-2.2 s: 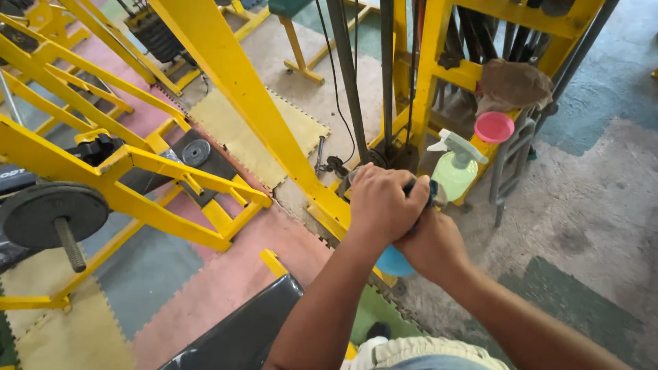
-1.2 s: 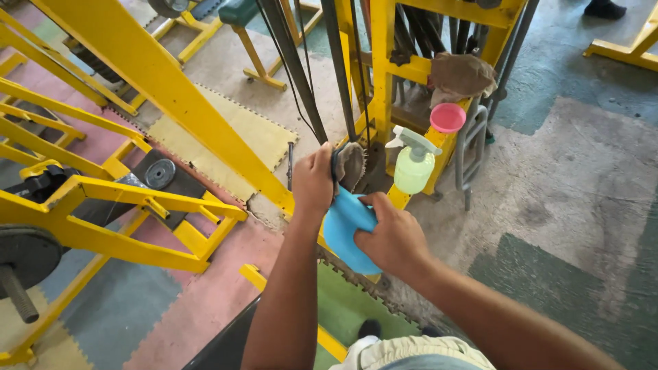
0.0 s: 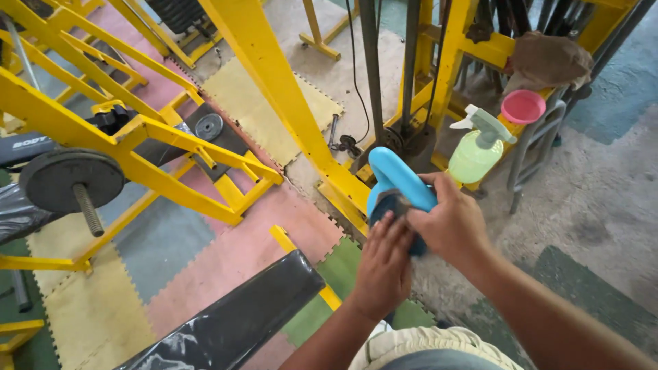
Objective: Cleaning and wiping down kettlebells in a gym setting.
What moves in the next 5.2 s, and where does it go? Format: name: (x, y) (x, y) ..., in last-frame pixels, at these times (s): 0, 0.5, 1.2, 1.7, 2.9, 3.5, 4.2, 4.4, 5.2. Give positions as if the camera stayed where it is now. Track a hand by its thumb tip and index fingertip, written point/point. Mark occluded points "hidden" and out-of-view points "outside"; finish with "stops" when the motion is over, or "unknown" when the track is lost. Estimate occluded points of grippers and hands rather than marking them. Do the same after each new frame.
brown cloth with dark blue pad: (396, 218) (391, 198) (390, 200) (390, 201) (368, 206) (373, 184) (367, 185) (360, 173) (435, 161)
left hand: (404, 255)/(404, 225) (418, 230)/(416, 200) (443, 203)/(444, 187) (427, 235)/(423, 217) (364, 197)/(375, 207) (376, 211)/(369, 185) (367, 187)/(369, 189) (361, 186)/(366, 183) (371, 148)/(380, 136)
right hand: (414, 209)/(424, 179) (414, 210)/(421, 175) (418, 212)/(426, 178) (419, 209)/(429, 179) (408, 198)/(417, 166) (402, 182)/(411, 153) (403, 188)/(412, 153) (405, 190)/(413, 150) (425, 178)/(428, 156)

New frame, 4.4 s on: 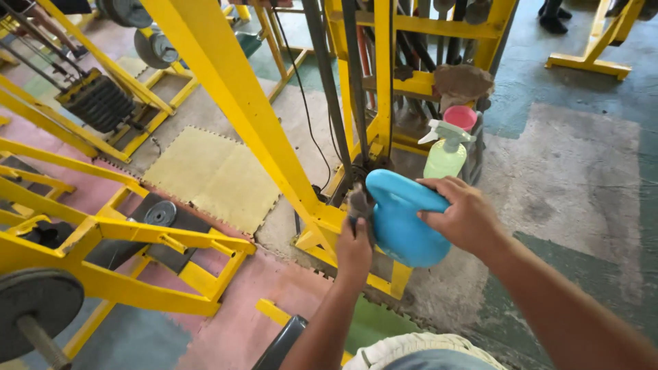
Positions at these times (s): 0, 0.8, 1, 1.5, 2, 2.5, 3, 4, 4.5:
blue kettlebell: (409, 219) (418, 232) (418, 229) (415, 231) (417, 228) (419, 228) (422, 228) (423, 235) (430, 235)
brown cloth with dark blue pad: (359, 209) (450, 184) (447, 177) (464, 170) (447, 249) (409, 289) (400, 260) (474, 247) (462, 241)
left hand: (364, 221)/(365, 217) (403, 181)/(406, 169) (408, 178)/(397, 147) (429, 182)/(421, 144) (433, 180)/(416, 190) (429, 179)/(416, 189) (428, 186)/(415, 194) (428, 181)/(417, 185) (431, 190)/(397, 186)
right hand: (421, 215)/(421, 178) (434, 201)/(432, 181) (441, 191)/(445, 169) (456, 187)/(453, 175) (449, 250)/(450, 229) (416, 319)/(396, 300) (407, 288)/(382, 278) (476, 249)/(465, 234) (460, 258)/(459, 232)

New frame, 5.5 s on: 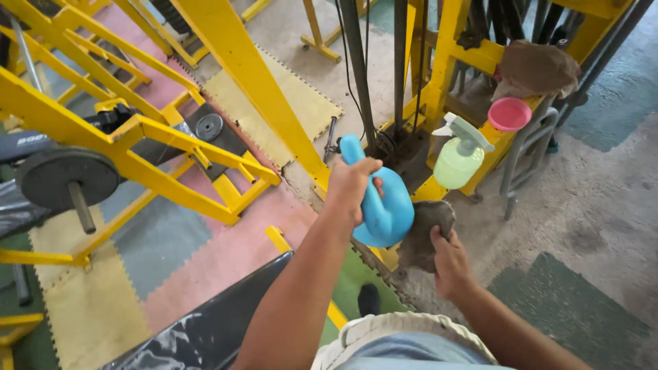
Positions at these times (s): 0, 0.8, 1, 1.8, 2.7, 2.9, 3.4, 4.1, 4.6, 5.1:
blue kettlebell: (378, 200) (344, 219) (336, 218) (340, 201) (340, 204) (333, 204) (324, 194) stops
brown cloth with dark blue pad: (426, 234) (408, 210) (399, 202) (381, 167) (329, 152) (339, 144) (367, 170) (390, 140) (397, 181) (399, 181)
left hand: (379, 160)/(363, 157) (281, 195)/(292, 191) (275, 196)/(289, 188) (295, 201)/(298, 194) (293, 200)/(295, 198) (289, 199)/(291, 198) (280, 197)/(281, 198) (283, 193)/(283, 193) (282, 194)/(282, 194) (283, 197)/(282, 199)
right hand: (436, 226)/(430, 221) (410, 211)/(398, 209) (402, 204)/(393, 205) (384, 188)/(389, 169) (339, 163)/(332, 158) (356, 149)/(343, 144) (372, 169)/(365, 159) (398, 170)/(395, 153) (409, 192)/(407, 179) (455, 159)/(500, 123)

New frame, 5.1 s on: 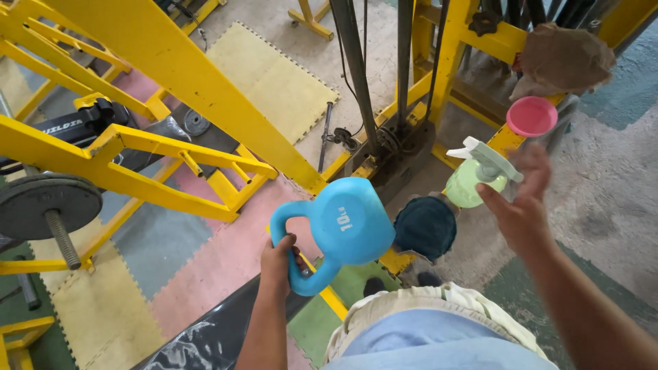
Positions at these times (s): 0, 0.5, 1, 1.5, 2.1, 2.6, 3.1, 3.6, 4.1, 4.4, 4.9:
green spray bottle: (477, 177) (474, 192) (449, 236) (443, 250) (437, 253) (435, 247) (429, 242) (453, 251) (490, 185) (494, 179) (493, 171)
right hand: (481, 189)/(530, 147) (469, 195)/(481, 146) (456, 250)/(426, 204) (446, 260)/(425, 226) (440, 266)/(415, 230) (431, 259)/(409, 218) (422, 253)/(411, 217) (438, 252)/(423, 214) (490, 177)/(499, 141) (499, 166)/(510, 137) (484, 165)/(520, 136)

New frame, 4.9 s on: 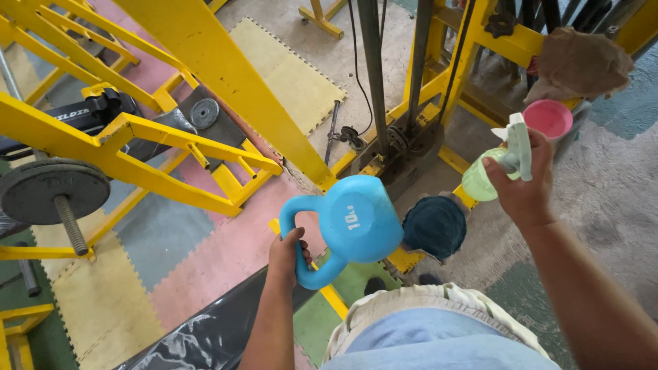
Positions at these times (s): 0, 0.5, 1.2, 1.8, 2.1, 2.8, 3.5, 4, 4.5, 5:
brown cloth with dark blue pad: (433, 225) (433, 225) (432, 218) (373, 217) (353, 201) (389, 200) (370, 199) (348, 178) (347, 215) (359, 229)
right hand: (486, 162)/(522, 134) (511, 186)/(555, 148) (421, 243)/(412, 223) (367, 254)/(354, 228) (346, 227)/(336, 206) (395, 193)/(378, 194) (366, 233)/(355, 208) (340, 180)/(349, 187) (343, 261)/(328, 245) (367, 266)/(349, 257)

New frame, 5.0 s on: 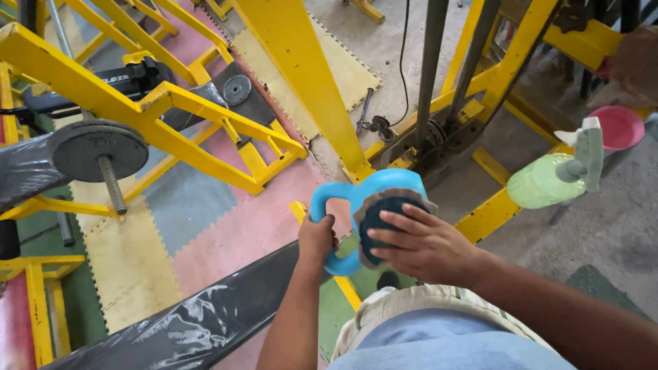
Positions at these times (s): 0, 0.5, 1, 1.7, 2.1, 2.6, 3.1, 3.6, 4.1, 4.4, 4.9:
blue kettlebell: (372, 218) (377, 224) (372, 217) (370, 209) (368, 214) (381, 216) (376, 216) (379, 221) (371, 219) (381, 209) (392, 191)
brown cloth with dark blue pad: (393, 226) (371, 178) (409, 177) (427, 201) (395, 198) (359, 207) (370, 233) (355, 192) (342, 184) (344, 177) (313, 179)
left hand: (331, 217)/(328, 218) (331, 218)/(329, 221) (327, 217)/(323, 222) (328, 214)/(321, 219) (329, 215)/(322, 221) (331, 219)/(323, 222) (330, 220)/(325, 223) (330, 221)/(323, 221) (318, 214)/(324, 214) (311, 206)/(336, 210) (315, 205)/(342, 215)
right hand: (394, 264)/(376, 253) (370, 180)/(367, 172) (412, 159)/(399, 181) (426, 211)/(429, 189) (387, 236)/(381, 205) (351, 243)/(348, 220) (382, 267)/(361, 258) (344, 216)/(342, 189) (338, 195)/(352, 180) (341, 181)/(358, 177) (313, 189)/(309, 175)

